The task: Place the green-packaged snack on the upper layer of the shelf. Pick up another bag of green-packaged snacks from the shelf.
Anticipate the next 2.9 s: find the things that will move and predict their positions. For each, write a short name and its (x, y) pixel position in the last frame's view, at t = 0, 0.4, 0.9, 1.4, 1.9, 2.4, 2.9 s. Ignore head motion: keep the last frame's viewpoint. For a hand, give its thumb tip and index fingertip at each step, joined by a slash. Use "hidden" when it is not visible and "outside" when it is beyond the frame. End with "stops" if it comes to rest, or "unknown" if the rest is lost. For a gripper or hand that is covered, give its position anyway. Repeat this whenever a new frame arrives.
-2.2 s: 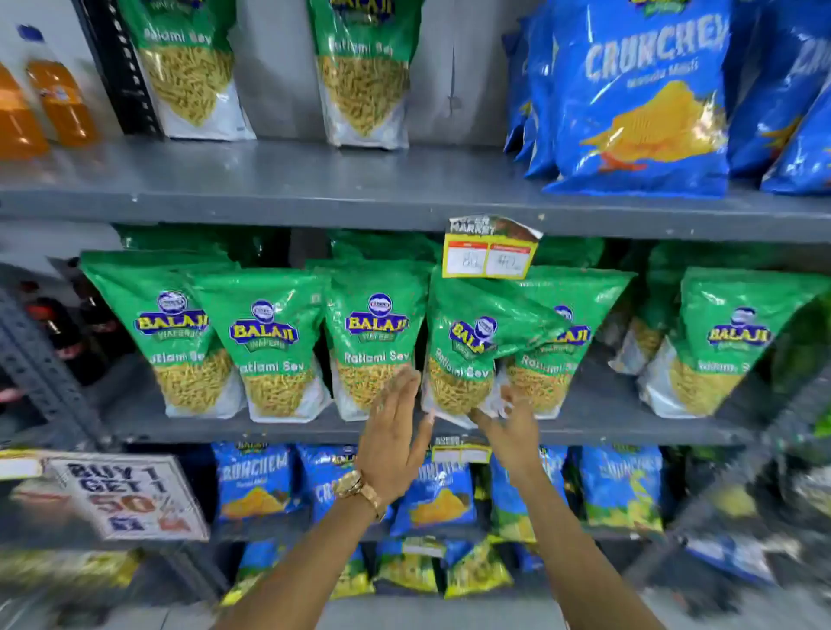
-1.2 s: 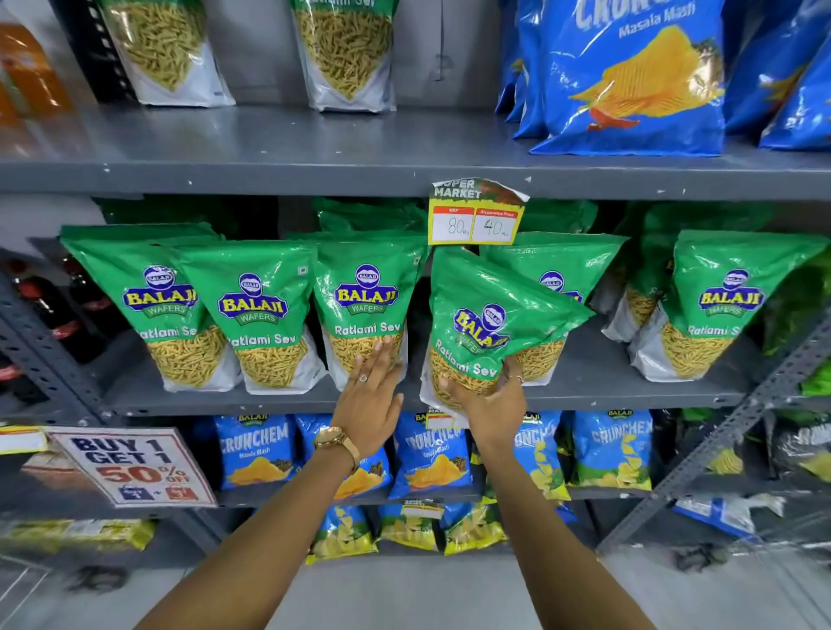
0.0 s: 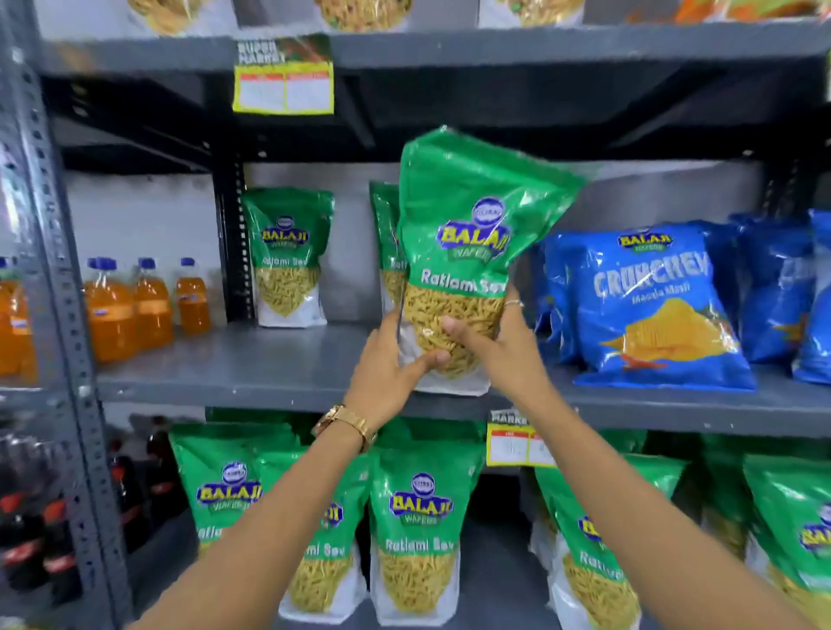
green Balaji Ratlami Sev bag: (465, 257) (426, 261) (424, 260) (413, 283) stops
green Balaji Ratlami Sev bag: (325, 535) (325, 535) (325, 535) (325, 535) (312, 519) (277, 534) (117, 395)
left hand: (458, 348)/(419, 305) (419, 334)/(386, 309) (409, 339)/(368, 316) (379, 461)/(369, 411) (321, 564)/(296, 527) (265, 583)/(262, 555) (136, 460)/(149, 432)
right hand: (441, 319)/(477, 279) (413, 328)/(452, 304) (420, 333)/(457, 309) (416, 504)/(404, 495) (307, 596)/(353, 542) (284, 602)/(305, 575) (171, 487)/(201, 451)

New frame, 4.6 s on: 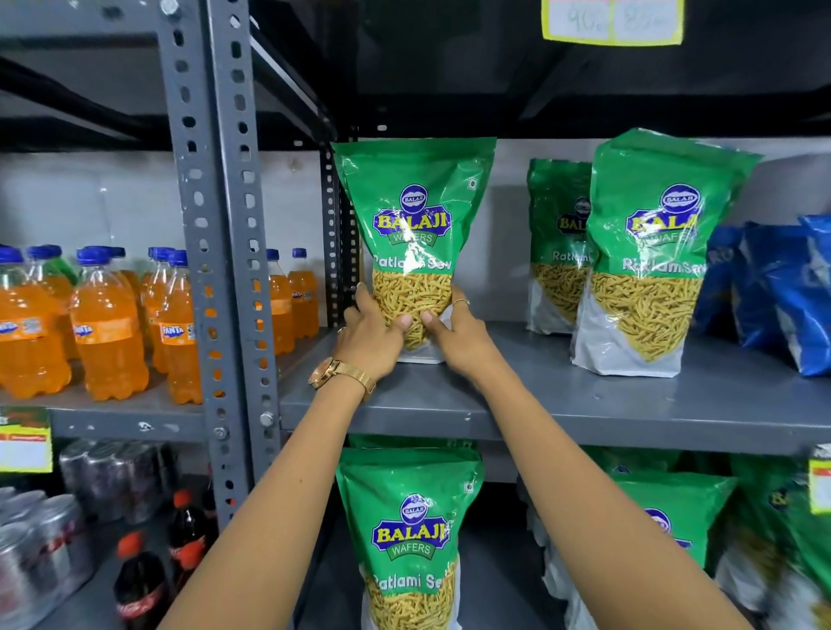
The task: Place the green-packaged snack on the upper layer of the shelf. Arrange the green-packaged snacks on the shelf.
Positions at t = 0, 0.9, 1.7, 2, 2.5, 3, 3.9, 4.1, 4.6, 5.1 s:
green Balaji Ratlami Sev bag: (413, 244) (412, 244) (415, 331) stops
green Balaji Ratlami Sev bag: (410, 546) (410, 546) (412, 549) (420, 550) (417, 550) (393, 552) stops
green Balaji Ratlami Sev bag: (669, 522) (669, 522) (669, 522) (669, 522) (669, 522) (669, 522) (638, 562) (626, 563) (624, 563) (622, 569)
left hand: (406, 314)/(361, 283) (402, 323)/(369, 294) (358, 526)/(397, 530) (369, 538)/(408, 545) (364, 533)/(400, 536) (405, 607)/(367, 569) (544, 538)/(578, 536) (543, 543)/(581, 549) (542, 542)/(580, 547) (665, 604)/(589, 549)
right hand: (423, 311)/(446, 285) (446, 322)/(453, 300) (455, 538)/(421, 545) (455, 554)/(426, 558) (459, 547)/(431, 549) (511, 598)/(490, 592) (647, 549)/(631, 559) (638, 556)/(615, 559) (645, 561)/(627, 567) (727, 586)/(701, 572)

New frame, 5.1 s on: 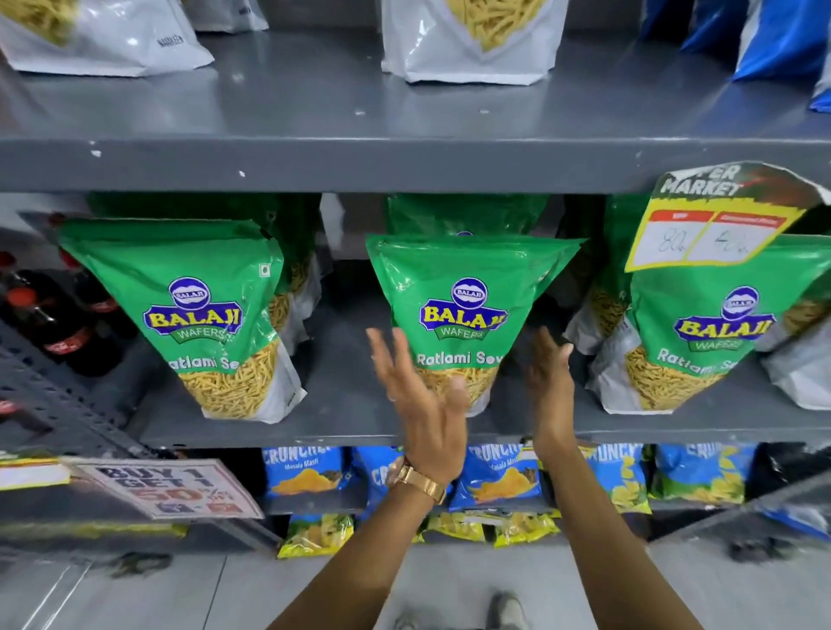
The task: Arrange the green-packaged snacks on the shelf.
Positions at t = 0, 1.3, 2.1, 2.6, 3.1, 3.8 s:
green Balaji Ratlami Sev bag: (708, 335) (669, 334) (707, 331) stops
left hand: (451, 370)/(396, 322) (606, 319)/(631, 317) (698, 439)/(650, 403) outside (797, 305)/(822, 302) outside/(816, 311)
right hand: (551, 343)/(540, 331) (691, 314)/(653, 320) outside/(817, 360) outside outside outside

